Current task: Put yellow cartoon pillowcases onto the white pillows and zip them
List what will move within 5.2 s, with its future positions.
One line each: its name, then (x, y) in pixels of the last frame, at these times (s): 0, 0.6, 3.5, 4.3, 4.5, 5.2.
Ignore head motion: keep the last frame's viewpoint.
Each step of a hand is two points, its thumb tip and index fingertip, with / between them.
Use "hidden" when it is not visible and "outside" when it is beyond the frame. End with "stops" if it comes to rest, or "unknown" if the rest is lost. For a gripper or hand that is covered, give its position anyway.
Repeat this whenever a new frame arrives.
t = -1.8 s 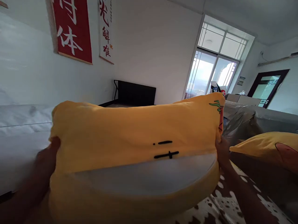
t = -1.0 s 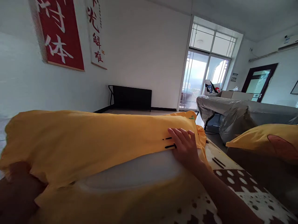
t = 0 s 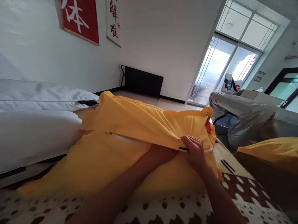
pillow in yellow cartoon pillowcase: (135, 149) (140, 145) hidden (176, 136) (178, 134) (172, 134)
left hand: (179, 145)/(179, 142) (152, 143)/(163, 136) unknown

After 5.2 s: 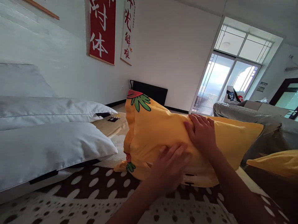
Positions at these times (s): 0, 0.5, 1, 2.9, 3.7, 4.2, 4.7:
pillow in yellow cartoon pillowcase: (182, 143) (183, 143) (177, 140) (176, 145) (174, 141) (174, 141) (172, 147)
left hand: (180, 168)/(189, 156) (176, 154)/(181, 151) (174, 137)/(174, 139) (141, 133)/(140, 136) (163, 141)/(164, 142) (169, 144)/(171, 147) (175, 151)/(169, 150)
right hand: (187, 122)/(188, 118) (193, 162)/(193, 145) (208, 147)/(201, 138) (216, 142)/(213, 142) (211, 148)/(204, 143) (201, 152)/(200, 154) (192, 152)/(191, 151)

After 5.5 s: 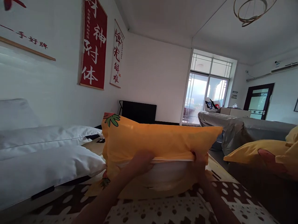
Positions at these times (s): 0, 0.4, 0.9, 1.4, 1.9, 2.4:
left hand: (151, 163)/(153, 162) (150, 164)/(150, 165) (148, 165)/(151, 165) (148, 165)/(150, 164) (149, 153)/(150, 155) (143, 159)/(149, 158)
right hand: (195, 158)/(191, 153) (191, 159)/(188, 152) (191, 161)/(187, 154) (191, 161)/(187, 153) (186, 156)/(183, 155) (179, 155)/(178, 158)

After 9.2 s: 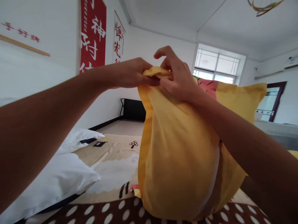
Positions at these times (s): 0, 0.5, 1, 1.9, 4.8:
pillow in yellow cartoon pillowcase: (191, 146) (175, 142) (171, 142) (163, 72) (165, 173)
left hand: (160, 81)/(154, 86) (128, 85)/(121, 85) (120, 86)/(121, 84) outside/(110, 5) (105, 125)/(101, 132)
right hand: (164, 80)/(153, 61) (194, 86)/(204, 91) (209, 83)/(211, 83) outside/(232, 27) unknown

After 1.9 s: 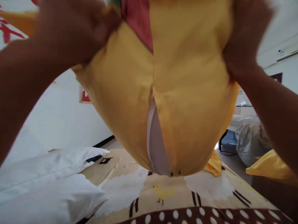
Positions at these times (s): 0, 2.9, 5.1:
pillow in yellow cartoon pillowcase: (158, 87) (174, 183) hidden
left hand: (118, 19)/(110, 43) (112, 141)/(109, 148) unknown

